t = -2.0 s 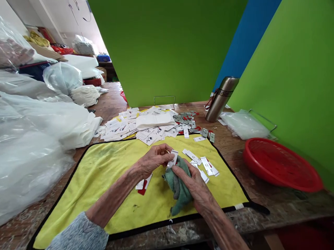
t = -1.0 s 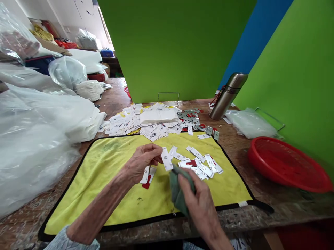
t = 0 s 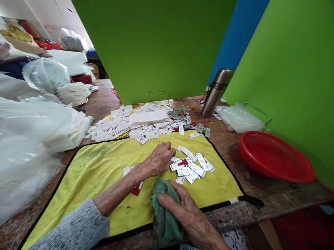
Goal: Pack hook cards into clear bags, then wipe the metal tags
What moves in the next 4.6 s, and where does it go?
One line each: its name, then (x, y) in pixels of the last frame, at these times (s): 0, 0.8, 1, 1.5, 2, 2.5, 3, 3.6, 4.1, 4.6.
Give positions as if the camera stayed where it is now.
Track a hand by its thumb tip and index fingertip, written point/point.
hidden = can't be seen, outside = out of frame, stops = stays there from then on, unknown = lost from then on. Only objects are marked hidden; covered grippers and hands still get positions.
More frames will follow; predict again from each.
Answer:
green wiping cloth: (165, 210) (155, 183) (166, 179) (163, 207) (167, 202) (154, 169) (156, 192) (170, 218) (175, 212) (171, 184)
silver metal tag: (164, 160) (152, 161) (158, 164) (137, 179) hidden hidden hidden hidden hidden hidden
silver metal tag: (161, 155) (161, 155) (161, 155) (161, 155) (156, 157) (152, 159) (149, 173) hidden hidden hidden
silver metal tag with red tab: (180, 165) (180, 165) (180, 165) (180, 165) (180, 165) (180, 165) (180, 165) (180, 165) (168, 159) (157, 173)
left hand: (172, 159)/(174, 160) (156, 154)/(149, 157) (158, 158)/(153, 163) (149, 155)/(146, 155) (165, 154)/(166, 152) (157, 158)/(151, 160) (153, 164)/(148, 167) (186, 167)/(185, 163) (174, 153)/(173, 154) (159, 168)/(158, 167)
right hand: (160, 194)/(158, 192) (161, 186)/(153, 168) (163, 172)/(160, 170) (157, 190)/(159, 198) (168, 188)/(163, 179) (154, 178)/(149, 161) (146, 177)/(148, 180) (162, 206)/(165, 190) (175, 193)/(172, 185) (166, 172)/(162, 164)

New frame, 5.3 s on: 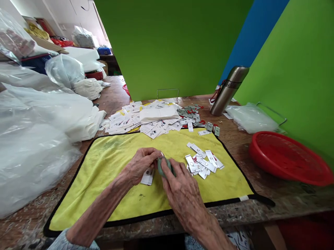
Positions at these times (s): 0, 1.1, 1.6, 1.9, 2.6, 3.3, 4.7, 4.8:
green wiping cloth: (164, 167) (196, 205) (202, 195) (201, 186) (173, 174) (186, 208) (200, 176) (204, 175)
silver metal tag with red tab: (161, 156) (142, 177) stops
silver metal tag: hidden hidden (191, 156) (188, 156) (168, 156) hidden hidden hidden
left hand: (166, 152)/(161, 159) (196, 171)/(198, 166) (192, 161)/(187, 162) (184, 160)/(179, 161) (172, 151)/(167, 154) (169, 156)/(164, 151) (188, 148)/(182, 151) (188, 148)/(182, 152)
right hand: (169, 175)/(161, 161) (190, 193)/(189, 190) (199, 168)/(197, 163) (197, 160)/(196, 160) (180, 175)/(171, 160) (177, 193)/(180, 182) (193, 161)/(188, 164) (197, 154)/(192, 161)

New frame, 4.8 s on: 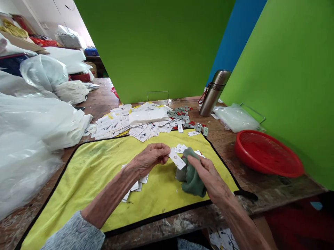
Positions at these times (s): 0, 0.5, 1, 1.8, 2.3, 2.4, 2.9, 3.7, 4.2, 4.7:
green wiping cloth: (192, 176) (189, 178) (201, 190) (169, 185) (179, 209) (185, 214) (200, 207) (180, 199) (206, 223) (197, 172)
silver metal tag: hidden hidden (167, 175) (161, 168) (157, 177) (149, 166) (149, 166) hidden hidden hidden
silver metal tag: hidden hidden (180, 169) (180, 169) (180, 169) (180, 169) (178, 170) (170, 183) (151, 178) (151, 178)
left hand: (175, 150)/(170, 154) (180, 148)/(174, 152) (158, 162)/(155, 159) (164, 159)/(159, 162) (158, 163)/(153, 168) (157, 161)/(154, 162) (176, 163)/(177, 164) (171, 169)/(165, 174) (197, 173)/(198, 168) (198, 159)/(194, 166)
right hand: (184, 156)/(181, 163) (179, 162)/(180, 166) (192, 170)/(193, 173) (177, 187)/(166, 175) (168, 193)/(169, 199) (173, 199)/(173, 205) (196, 186)/(191, 185) (171, 185)/(171, 187) (211, 215)/(203, 195) (199, 171)/(192, 162)

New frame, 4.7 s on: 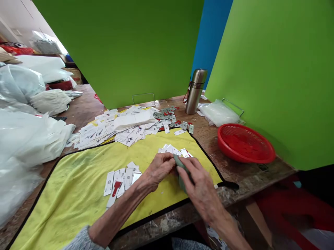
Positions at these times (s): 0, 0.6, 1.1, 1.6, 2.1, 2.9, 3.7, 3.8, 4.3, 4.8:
green wiping cloth: (181, 171) (177, 193) (181, 197) (181, 184) (175, 177) (195, 206) (179, 182) (173, 191) (197, 203) (185, 179)
silver metal tag: hidden (166, 174) (136, 189) (136, 189) (136, 189) hidden hidden hidden hidden hidden
silver metal tag: hidden hidden hidden (162, 156) (164, 164) (140, 167) hidden hidden hidden hidden
silver metal tag: hidden hidden hidden hidden hidden hidden (169, 170) (166, 174) (142, 170) hidden
left hand: (181, 158)/(177, 165) (167, 165)/(162, 170) (168, 154)/(171, 152) (165, 150)/(163, 154) (163, 156)/(158, 161) (177, 167)/(179, 158) (169, 160)/(164, 165) (167, 166)/(162, 171) (176, 169)/(179, 170) (175, 159)/(172, 165)
right hand: (182, 169)/(176, 161) (166, 181)/(168, 185) (173, 183)/(171, 181) (176, 167)/(173, 166) (171, 168)/(167, 167) (192, 189)/(190, 183) (173, 172)/(170, 168) (166, 177)/(165, 178) (193, 188)/(191, 179) (182, 167)/(176, 161)

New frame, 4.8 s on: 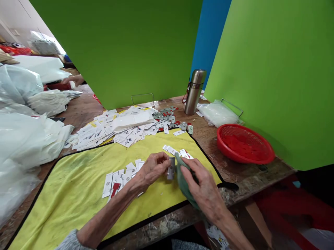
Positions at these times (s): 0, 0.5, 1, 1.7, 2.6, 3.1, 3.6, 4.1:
green wiping cloth: (185, 181) (175, 184) (178, 194) (180, 192) (181, 173) (177, 191) (176, 188) (165, 163)
silver metal tag: (171, 168) (168, 167) (139, 190) stops
silver metal tag: (171, 150) (171, 150) (171, 150) (170, 144) (167, 162) (158, 168) (150, 173) (150, 173)
silver metal tag: hidden hidden hidden (171, 148) (171, 148) (171, 148) (167, 149) (162, 150)
left hand: (174, 160)/(171, 166) (170, 163)/(165, 168) (162, 154)/(165, 153) (172, 145)/(172, 148) (166, 152)/(163, 156) (156, 153)/(156, 155) (171, 146)/(172, 145) (162, 148)/(161, 151)
right hand: (182, 168)/(176, 162) (172, 173)/(170, 172) (170, 180)/(175, 187) (172, 178)/(174, 184) (176, 166)/(172, 167) (169, 178)/(173, 183) (174, 180)/(171, 174) (169, 168)/(161, 161)

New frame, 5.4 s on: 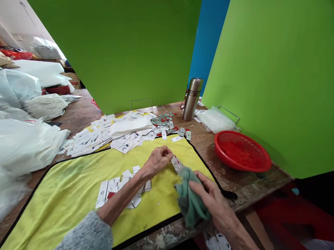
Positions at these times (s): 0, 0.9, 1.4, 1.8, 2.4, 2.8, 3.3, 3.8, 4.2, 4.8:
green wiping cloth: (191, 198) (167, 178) (175, 206) (185, 202) (170, 164) (178, 181) (185, 181) (186, 179) (185, 164) (183, 147)
silver metal tag: (177, 165) (163, 166) (155, 186) (138, 175) hidden hidden hidden hidden hidden hidden
silver metal tag with red tab: (189, 166) (189, 166) (189, 166) (189, 166) (177, 168) (170, 169) (131, 203) stops
silver metal tag: (164, 134) (164, 134) (164, 134) (164, 134) (164, 134) (164, 134) (164, 134) (164, 134) (164, 134) (171, 138)
left hand: (173, 155)/(172, 158) (163, 160)/(161, 164) (155, 171)/(151, 178) (170, 172)/(169, 167) (170, 165)/(170, 166) (171, 161)/(168, 164) (151, 150)/(150, 153) (165, 133)/(165, 132) (163, 130)/(164, 129) (170, 132)/(168, 133)
right hand: (187, 180)/(184, 183) (172, 185)/(162, 173) (163, 190)/(167, 195) (177, 184)/(177, 189) (174, 173)/(166, 160) (171, 171)/(172, 174) (174, 168)/(181, 174) (174, 168)/(183, 172) (176, 151)/(174, 152) (176, 138)/(174, 143)

